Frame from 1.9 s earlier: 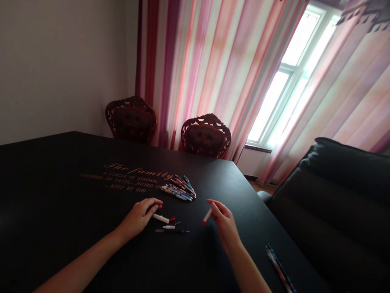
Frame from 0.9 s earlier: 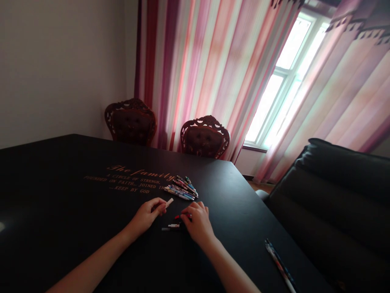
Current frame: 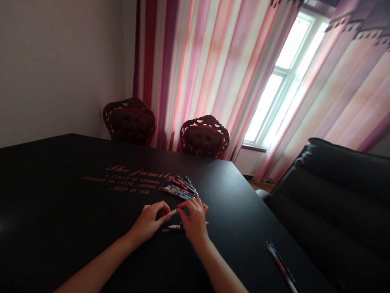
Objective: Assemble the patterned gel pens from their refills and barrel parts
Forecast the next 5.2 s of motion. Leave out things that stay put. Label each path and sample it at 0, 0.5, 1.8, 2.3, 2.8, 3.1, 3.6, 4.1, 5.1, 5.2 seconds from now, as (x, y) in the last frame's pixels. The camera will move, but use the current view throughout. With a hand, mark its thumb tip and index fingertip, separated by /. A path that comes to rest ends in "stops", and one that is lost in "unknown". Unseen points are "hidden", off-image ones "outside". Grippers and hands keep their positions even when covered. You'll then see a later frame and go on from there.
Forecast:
white rear pen barrel: (171, 213) (165, 206) (170, 217) (164, 206) (168, 213) (170, 215) (167, 205) (173, 212) (176, 219) (176, 218)
small white click mechanism: (174, 226) (173, 227) (176, 217) hidden hidden hidden hidden hidden hidden hidden
black gel pen refill: (177, 230) (177, 230) (177, 230) (175, 234) (181, 218) (175, 214) (169, 200) (178, 206) (183, 210) (183, 210)
small metal pen spring: (183, 222) (183, 222) (183, 222) (183, 222) (183, 222) (183, 222) (183, 222) (195, 194) (192, 200) (189, 201)
left hand: (172, 216)/(170, 216) (167, 209)/(167, 208) (170, 220)/(174, 219) (164, 208)/(166, 207) (167, 215)/(171, 215) (171, 217)/(174, 216) (170, 207)/(171, 207) (176, 215)/(177, 216) (180, 222)/(181, 226) (180, 221)/(181, 225)
right hand: (181, 209)/(179, 210) (177, 225)/(175, 225) (177, 217)/(177, 216) (176, 237)/(176, 234) (185, 219)/(184, 220) (189, 208)/(188, 205) (189, 220)/(187, 215) (201, 198)/(197, 195) (195, 200)/(194, 200) (190, 203)/(191, 203)

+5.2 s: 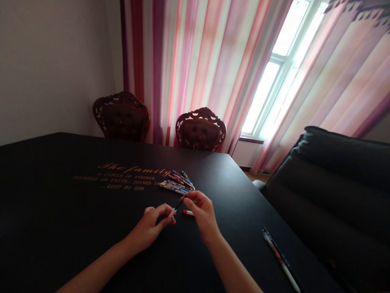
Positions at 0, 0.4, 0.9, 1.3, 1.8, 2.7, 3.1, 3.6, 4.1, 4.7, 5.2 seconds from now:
white front pen barrel with red threaded end: (190, 213) (190, 213) (191, 213) (192, 214) (202, 189) (198, 190) (185, 207) (183, 209) (182, 211) (182, 210) (186, 202)
white rear pen barrel: (171, 214) (172, 217) (173, 218) (168, 212) (169, 212) (171, 218) (169, 214) (167, 214) (165, 213) (164, 212) (169, 199)
black gel pen refill: (178, 205) (178, 208) (177, 209) (172, 199) (174, 203) (179, 208) hidden hidden hidden hidden hidden
small metal pen spring: (183, 197) (182, 198) (182, 196) (176, 184) (181, 191) (186, 199) hidden hidden hidden hidden hidden
left hand: (175, 217)/(176, 221) (177, 220)/(177, 222) (176, 222)/(178, 216) (172, 212)/(174, 210) (173, 215)/(174, 214) (173, 221)/(176, 218) (171, 218)/(175, 213) (169, 216)/(173, 215) (169, 214)/(172, 213) (168, 215)/(171, 213) (155, 193)/(163, 194)
right hand: (185, 199)/(186, 198) (182, 201)/(184, 200) (179, 203)/(180, 201) (193, 218)/(194, 211) (208, 188)/(208, 186) (208, 186)/(204, 184) (189, 206)/(188, 203) (185, 210)/(185, 206) (185, 204)/(188, 217) (181, 213)/(182, 212) (187, 203)/(187, 205)

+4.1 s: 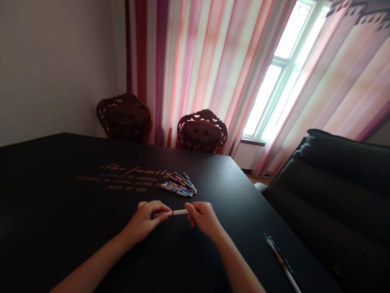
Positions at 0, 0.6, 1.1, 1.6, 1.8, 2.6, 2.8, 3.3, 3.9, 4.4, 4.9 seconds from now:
white front pen barrel with red threaded end: (182, 212) (182, 211) (187, 203) (185, 205) (183, 206) (182, 207) (183, 207) (185, 207) (305, 264) (296, 267) (291, 262)
white rear pen barrel: (165, 213) (165, 213) (169, 200) (168, 203) (166, 200) (165, 202) (164, 202) (167, 199) (289, 241) (280, 244) (277, 243)
red pen push button: hidden hidden (158, 198) (156, 201) (155, 195) (153, 198) (153, 198) (157, 195) (280, 226) (272, 232) (271, 233)
left hand: (169, 215)/(172, 214) (168, 215)/(171, 214) (156, 193)/(163, 195) (161, 199)/(163, 199) (157, 194)/(163, 195) (157, 195)/(166, 198) (157, 194)/(166, 198) (154, 190)/(169, 195) (165, 200)/(170, 201) (166, 200)/(171, 205) (163, 199)/(170, 206)
right hand: (185, 205)/(188, 218) (181, 214)/(182, 213) (187, 204)/(188, 206) (186, 206)/(186, 207) (183, 208)/(183, 210) (182, 210)/(183, 209) (181, 211)/(183, 209) (183, 209)/(184, 209) (306, 267)/(301, 266) (297, 260)/(295, 257) (182, 209)/(183, 194)

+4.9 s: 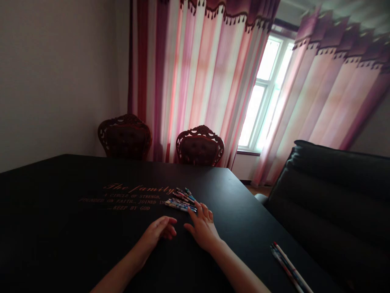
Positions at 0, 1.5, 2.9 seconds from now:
gray patterned gel pen: (182, 209) (188, 232) (190, 228)
left hand: (171, 216)/(177, 223) (177, 235)/(178, 237) (177, 230)/(177, 231)
right hand: (188, 225)/(188, 210) (195, 230)/(194, 224) (200, 232)/(198, 228)

